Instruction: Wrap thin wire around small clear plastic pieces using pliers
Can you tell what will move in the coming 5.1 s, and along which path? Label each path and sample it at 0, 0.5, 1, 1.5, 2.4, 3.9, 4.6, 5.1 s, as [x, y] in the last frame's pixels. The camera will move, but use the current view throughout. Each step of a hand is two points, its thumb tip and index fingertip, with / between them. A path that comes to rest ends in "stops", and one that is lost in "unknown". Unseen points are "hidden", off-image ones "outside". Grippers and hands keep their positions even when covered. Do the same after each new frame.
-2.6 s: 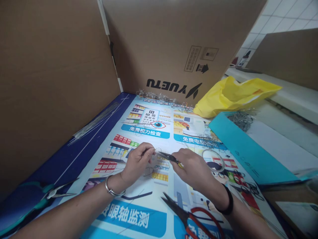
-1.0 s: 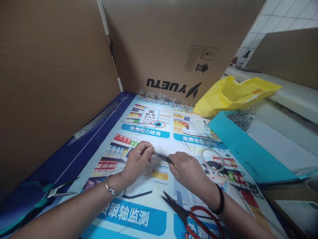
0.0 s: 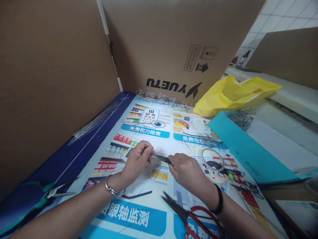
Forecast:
left hand: [152, 147]/[153, 152] [152, 147]/[153, 151] [152, 147]/[154, 152] [151, 146]/[153, 151] [152, 147]/[152, 152] [156, 151]/[153, 153] stops

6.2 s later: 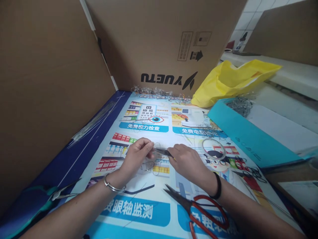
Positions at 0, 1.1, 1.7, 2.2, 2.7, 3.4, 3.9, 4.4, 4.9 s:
small black pliers with yellow-trimmed handles: [167, 153] [160, 166] [164, 164] [165, 164] [177, 144] [172, 147] [168, 151] [175, 144] [170, 153]
thin wire with clear plastic pieces: [154, 155] [134, 142] [138, 143] [140, 145] [150, 149] [155, 152] [155, 153] stops
left hand: [153, 143]/[153, 147] [130, 127]/[131, 132] [133, 129]/[134, 133] [136, 131]/[136, 135] [149, 141]/[148, 148] [153, 145]/[151, 153] [153, 146]/[150, 154] [152, 144]/[152, 151] [153, 144]/[151, 151]
right hand: [171, 155]/[171, 156] [165, 166]/[166, 168] [171, 165]/[171, 167] [175, 166]/[172, 168] [185, 146]/[183, 148] [177, 148]/[177, 149] [165, 156]/[169, 159] [172, 147]/[175, 152] [171, 154]/[169, 155]

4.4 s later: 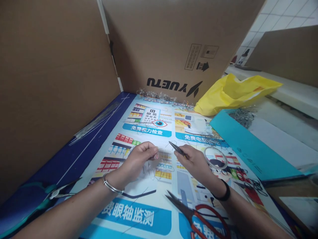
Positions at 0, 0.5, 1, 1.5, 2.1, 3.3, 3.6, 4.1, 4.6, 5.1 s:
small black pliers with yellow-trimmed handles: [179, 150] [173, 159] [172, 160] [173, 157] [174, 156] [171, 158] stops
left hand: [158, 148]/[157, 155] [158, 148]/[156, 155] [159, 149]/[156, 155] [160, 152]/[159, 157] stops
right hand: [177, 153]/[179, 158] [175, 160]/[172, 160] [174, 161]/[172, 163] [174, 159]/[172, 161] [173, 159]/[173, 162] [175, 159]/[173, 157] stops

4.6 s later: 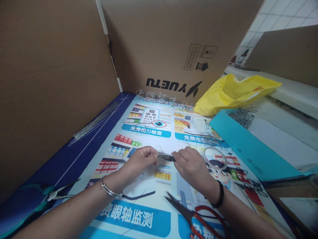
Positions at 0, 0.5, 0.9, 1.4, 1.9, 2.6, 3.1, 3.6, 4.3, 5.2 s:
small black pliers with yellow-trimmed handles: [171, 158] [171, 158] [171, 158] [171, 158] [172, 158] [174, 157] [173, 157] [176, 156] [174, 156] [176, 154]
thin wire with clear plastic pieces: [158, 159] [159, 159] [159, 159] [159, 159] [159, 160] [158, 160] [159, 162] [163, 166] [157, 159] [163, 161]
left hand: [158, 156]/[157, 160] [159, 155]/[157, 159] [159, 156]/[157, 159] [158, 156]/[158, 160] [159, 155]/[158, 161] [156, 149]/[155, 157] [157, 152]/[156, 158] [163, 160]/[163, 163] [157, 150]/[155, 154] [162, 155]/[159, 159]

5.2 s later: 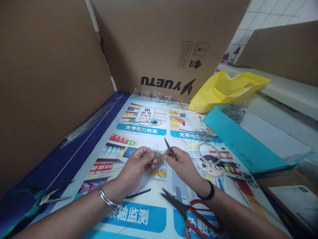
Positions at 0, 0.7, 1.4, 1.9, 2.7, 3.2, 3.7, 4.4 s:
left hand: [156, 153]/[153, 157] [154, 152]/[155, 155] [155, 152]/[156, 155] [154, 153]/[155, 153] [158, 156]/[158, 158] [158, 157]/[157, 158] [158, 156]/[157, 157] [160, 158]/[159, 159]

